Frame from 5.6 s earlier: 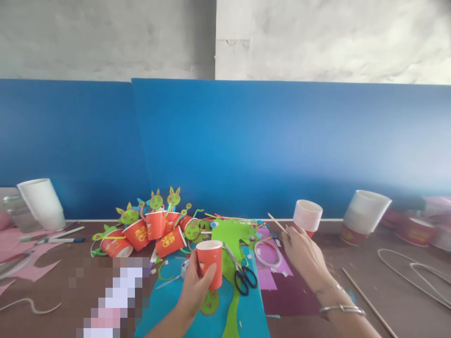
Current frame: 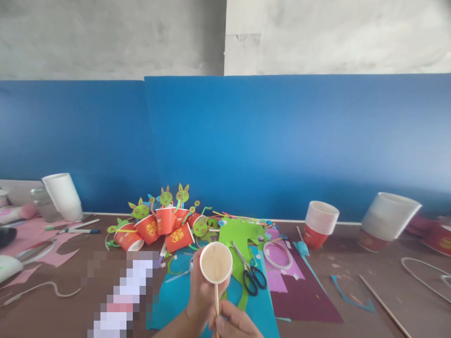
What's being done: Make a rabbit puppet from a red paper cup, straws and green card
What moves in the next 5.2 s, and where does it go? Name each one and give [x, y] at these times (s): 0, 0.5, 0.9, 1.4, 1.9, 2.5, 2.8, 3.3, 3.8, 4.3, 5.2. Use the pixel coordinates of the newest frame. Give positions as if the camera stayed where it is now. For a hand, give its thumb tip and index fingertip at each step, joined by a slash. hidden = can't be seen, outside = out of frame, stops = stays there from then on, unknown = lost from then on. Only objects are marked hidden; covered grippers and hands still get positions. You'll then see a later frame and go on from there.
red paper cup: [216, 266] [216, 262] [216, 259] [217, 256] [216, 256] [219, 256] [218, 256] [216, 255] [215, 254] [219, 256] [225, 263]
wooden stick: hidden [219, 309] [223, 305] [239, 305] [247, 303] [238, 291] [252, 305] [237, 308] [270, 270] [252, 254] [252, 254]
black-handled scissors: [249, 269] [249, 269] [249, 269] [249, 269] [249, 269] [249, 269] [249, 269] [249, 269] [249, 269] [248, 270] [236, 277]

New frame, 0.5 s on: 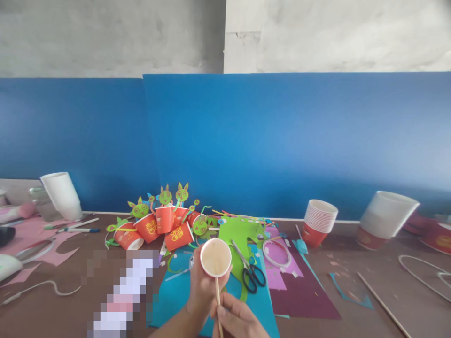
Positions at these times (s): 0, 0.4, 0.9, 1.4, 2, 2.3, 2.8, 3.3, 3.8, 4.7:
wooden stick: [218, 306] [222, 303] [239, 303] [247, 300] [237, 288] [252, 302] [236, 305] [269, 268] [252, 252] [252, 252]
black-handled scissors: [249, 268] [249, 268] [249, 268] [249, 268] [249, 268] [249, 268] [249, 268] [249, 268] [248, 268] [235, 275]
right hand: [218, 303]/[212, 319] [222, 294]/[216, 308] [229, 280]/[223, 293] [234, 272]/[231, 288] [229, 276]/[230, 293] [236, 272]/[232, 286] [229, 291]/[232, 317] [261, 258]/[259, 268] [259, 272]/[245, 250] [246, 271]/[230, 253]

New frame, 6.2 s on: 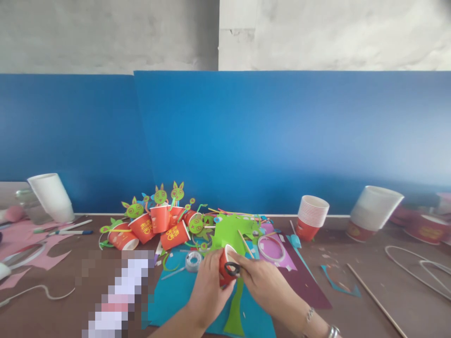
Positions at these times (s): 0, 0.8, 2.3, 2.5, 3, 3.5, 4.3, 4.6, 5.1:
red paper cup: [227, 265] [231, 267] [213, 255] [212, 257] [212, 251] [216, 254] [226, 261] [222, 256] [223, 263]
wooden stick: [247, 248] [247, 248] [255, 232] [244, 242] [249, 268] [254, 281] [262, 299] [241, 283] [221, 263]
black-handled scissors: [233, 269] [241, 282] [245, 285] stops
left hand: [226, 276]/[225, 251] [227, 279]/[229, 253] [212, 254]/[205, 239] [205, 249]/[211, 241] [219, 257]/[204, 238] [219, 258]/[207, 241] [220, 264]/[222, 251] [218, 261]/[215, 244] [231, 276]/[218, 249]
right hand: [244, 267]/[228, 252] [250, 273]/[229, 255] [261, 238]/[253, 234] [250, 243]/[243, 247] [244, 263]/[235, 261] [243, 271]/[232, 273] [238, 265]/[242, 258] [234, 270]/[237, 267] [249, 236]/[252, 253]

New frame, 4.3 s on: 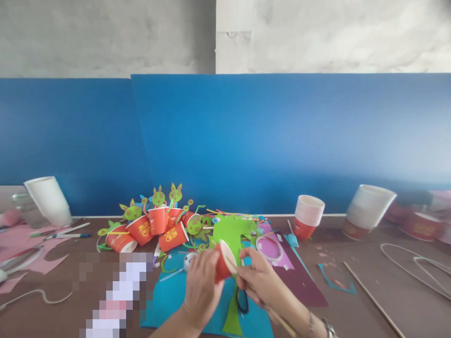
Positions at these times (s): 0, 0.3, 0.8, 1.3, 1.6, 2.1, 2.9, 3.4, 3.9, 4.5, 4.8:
red paper cup: [224, 261] [220, 257] [221, 263] [217, 261] [209, 261] [220, 274] [222, 279] stops
wooden stick: [259, 298] [238, 282] [219, 263] [224, 250] [271, 228] [254, 252] [253, 269] [254, 274] [254, 273] stops
left hand: [218, 264]/[220, 252] [216, 261]/[213, 244] [229, 276]/[216, 249] [226, 264]/[218, 246] [212, 252]/[212, 250] [217, 256]/[232, 278] [218, 260]/[233, 284] [221, 265]/[236, 291] [221, 265]/[234, 287] [223, 266]/[234, 280] [223, 264]/[235, 283]
right hand: [236, 264]/[240, 257] [232, 270]/[234, 267] [246, 236]/[249, 253] [242, 239]/[240, 246] [285, 217]/[284, 226] [236, 254]/[236, 252] [237, 282]/[240, 283] [244, 283]/[249, 290] [241, 285]/[241, 286] [238, 280]/[244, 285] [241, 281]/[244, 286]

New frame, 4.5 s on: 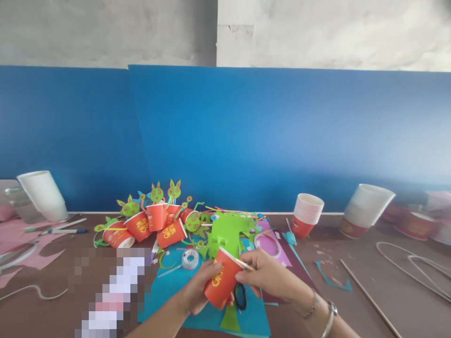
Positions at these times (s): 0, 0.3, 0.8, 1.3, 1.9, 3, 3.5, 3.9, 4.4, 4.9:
red paper cup: [223, 278] [223, 277] [222, 265] [224, 262] [227, 267] [226, 261] [228, 265] [229, 268] [223, 256] [223, 257]
wooden stick: [251, 269] [252, 268] [252, 243] [267, 258] [254, 269] [194, 263] [206, 303] [260, 296] [249, 240] [237, 239]
left hand: [222, 263]/[232, 277] [222, 262]/[233, 280] [224, 268]/[224, 248] [235, 280]/[221, 245] [241, 289]/[229, 245] [234, 276]/[222, 241] unknown
right hand: [236, 277]/[242, 282] [239, 278]/[242, 283] [245, 246]/[242, 248] [238, 261]/[233, 267] [232, 264]/[229, 270] [240, 260]/[235, 244] [222, 285]/[213, 288] [262, 294]/[246, 301] [244, 239]/[242, 234] [227, 262]/[228, 270]

